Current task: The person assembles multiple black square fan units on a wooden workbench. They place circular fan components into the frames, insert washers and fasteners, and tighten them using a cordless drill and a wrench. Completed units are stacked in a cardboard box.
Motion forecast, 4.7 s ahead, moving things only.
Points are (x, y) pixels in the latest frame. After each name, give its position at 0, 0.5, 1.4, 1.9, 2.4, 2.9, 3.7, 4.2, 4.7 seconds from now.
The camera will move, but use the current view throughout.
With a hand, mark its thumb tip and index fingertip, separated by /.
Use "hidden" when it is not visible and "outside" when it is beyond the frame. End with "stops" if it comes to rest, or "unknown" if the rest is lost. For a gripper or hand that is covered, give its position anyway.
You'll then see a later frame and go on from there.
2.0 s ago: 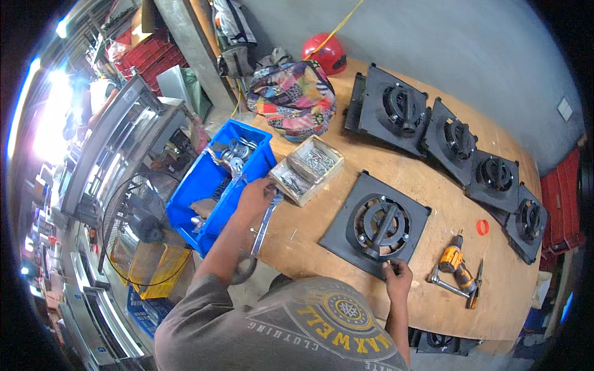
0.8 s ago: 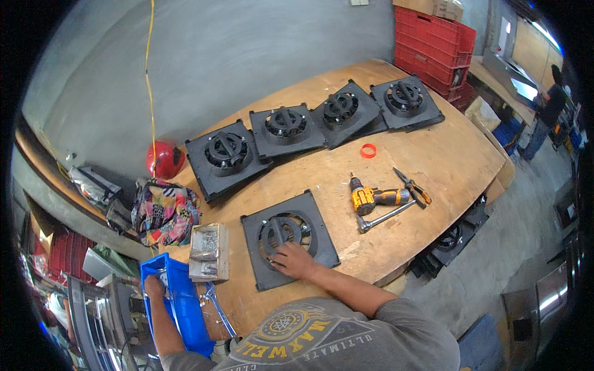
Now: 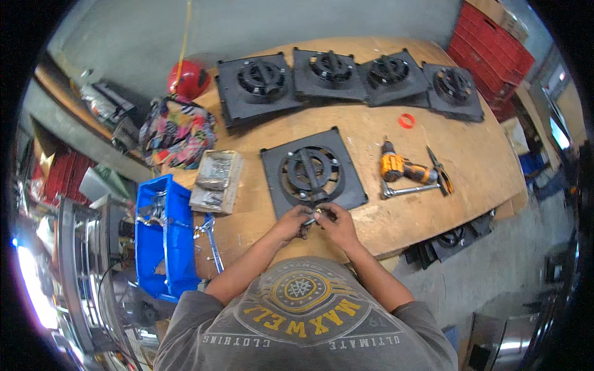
large silver washer: (308, 222) (316, 196) (327, 201) stops
small brass threaded fitting: (319, 211) (325, 194) (329, 208) stops
left hand: (312, 213)/(313, 216) (310, 197)/(318, 201) (321, 196)/(325, 197) (326, 194)/(326, 199) stops
right hand: (315, 216)/(317, 211) (322, 194)/(326, 190) (322, 206)/(329, 204) (323, 209)/(330, 204) (325, 207)/(328, 205) stops

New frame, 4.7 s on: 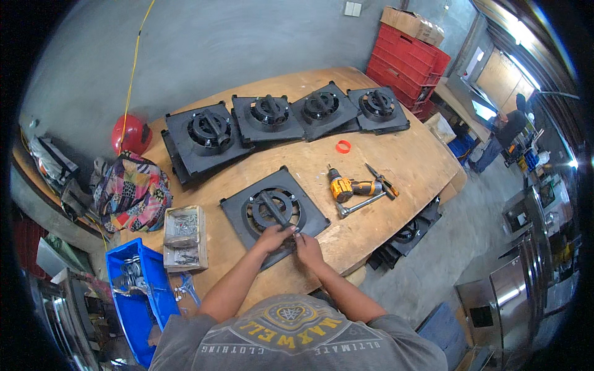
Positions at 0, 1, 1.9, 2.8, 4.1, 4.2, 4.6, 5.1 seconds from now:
left hand: (295, 228)/(291, 233) (299, 227)/(294, 232) (305, 221)/(296, 230) stops
right hand: (293, 236)/(297, 238) (297, 235)/(298, 238) (305, 227)/(298, 235) (307, 225)/(308, 225) (310, 222)/(305, 231) stops

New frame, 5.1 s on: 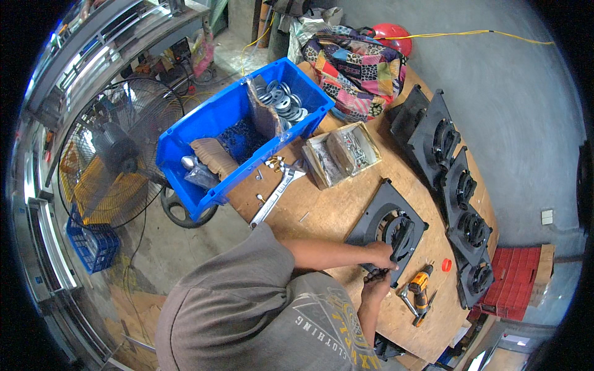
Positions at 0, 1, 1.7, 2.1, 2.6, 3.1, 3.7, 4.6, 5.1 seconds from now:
left hand: (396, 270)/(383, 259) (392, 268)/(383, 262) (390, 269)/(381, 263) (390, 269)/(382, 262) (389, 269)/(379, 261) (389, 270)/(379, 262) (349, 233)/(351, 213) (323, 224)/(324, 208) (329, 233)/(331, 217)
right hand: (390, 270)/(382, 267) (391, 270)/(382, 266) (390, 270)/(382, 266) (389, 269)/(381, 266) (390, 270)/(382, 267) (390, 269)/(381, 263) (386, 269)/(378, 264) (377, 267)/(373, 268) (381, 262)/(380, 263)

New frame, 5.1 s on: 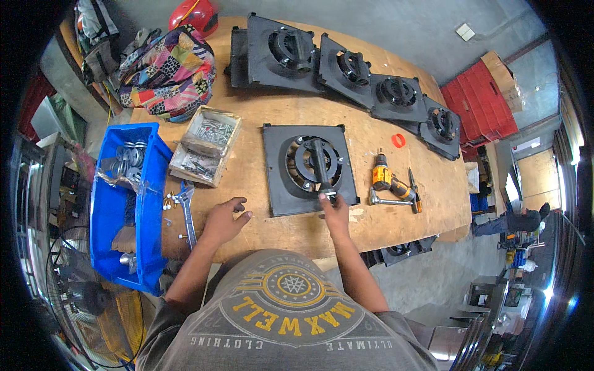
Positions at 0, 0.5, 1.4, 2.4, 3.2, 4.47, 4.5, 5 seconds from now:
black square burner-style fan unit: (309, 168) (310, 168) (360, 182) (429, 255) (429, 220) hidden hidden hidden
large silver washer: (328, 193) (328, 193) hidden hidden (436, 226) hidden hidden hidden
left hand: (250, 214)/(243, 201) (249, 219)/(242, 205) (260, 191)/(259, 178) (448, 219)/(448, 210) (448, 221)/(448, 210) (444, 224)/(446, 213) (445, 225)/(446, 214) (451, 195)/(451, 186)
right hand: (324, 194)/(327, 194) (319, 194)/(329, 192) (388, 205)/(406, 180) (432, 253)/(436, 245) (441, 205)/(443, 198) (401, 236)/(401, 232) (397, 243)/(397, 238) (427, 213)/(436, 207)

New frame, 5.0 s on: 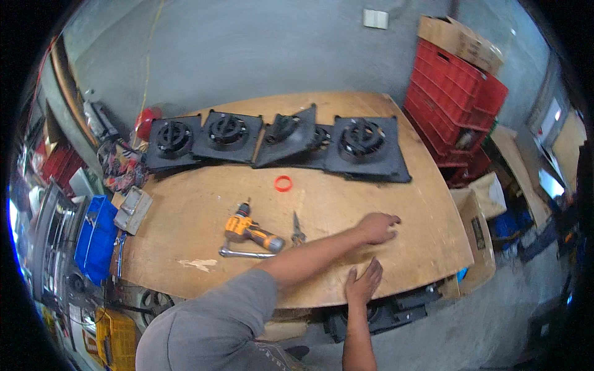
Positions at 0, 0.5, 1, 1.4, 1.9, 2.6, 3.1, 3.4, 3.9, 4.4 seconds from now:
black square burner-style fan unit: (228, 135) (230, 138) (229, 135) (207, 188) (185, 228) stops
small brass threaded fitting: hidden hidden hidden hidden hidden hidden hidden (125, 247) (163, 264) (178, 278)
left hand: (394, 235)/(397, 221) (232, 132)/(227, 124) (224, 126)/(218, 116) (189, 186)/(184, 169) (184, 219)/(178, 212) (134, 271)/(133, 264) (127, 256)/(128, 250) (119, 250)/(121, 238) (104, 215)/(105, 212) (98, 206)/(96, 205)
right hand: (355, 268)/(376, 258) (362, 273)/(379, 265) (366, 272)/(381, 266) (368, 270)/(383, 263) (376, 260)/(390, 254) (200, 273)/(205, 270) (135, 253)/(139, 250) (128, 251)/(132, 246) (160, 264)/(165, 262) (174, 281)/(181, 276)

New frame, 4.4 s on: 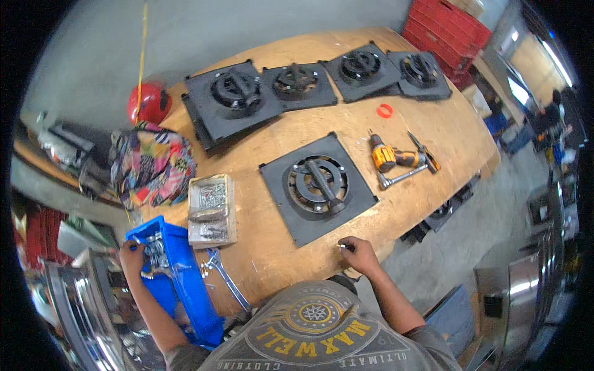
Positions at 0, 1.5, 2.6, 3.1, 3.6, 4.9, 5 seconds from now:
black square burner-style fan unit: (317, 187) (325, 178) stops
large silver washer: (133, 247) (338, 189) stops
small brass threaded fitting: (342, 246) (344, 194) stops
left hand: (141, 245)/(136, 245) (341, 192)/(338, 177) (330, 201)/(345, 181) stops
right hand: (341, 251)/(341, 242) (343, 197)/(345, 192) (341, 200)/(342, 193) (340, 196)/(343, 192) stops

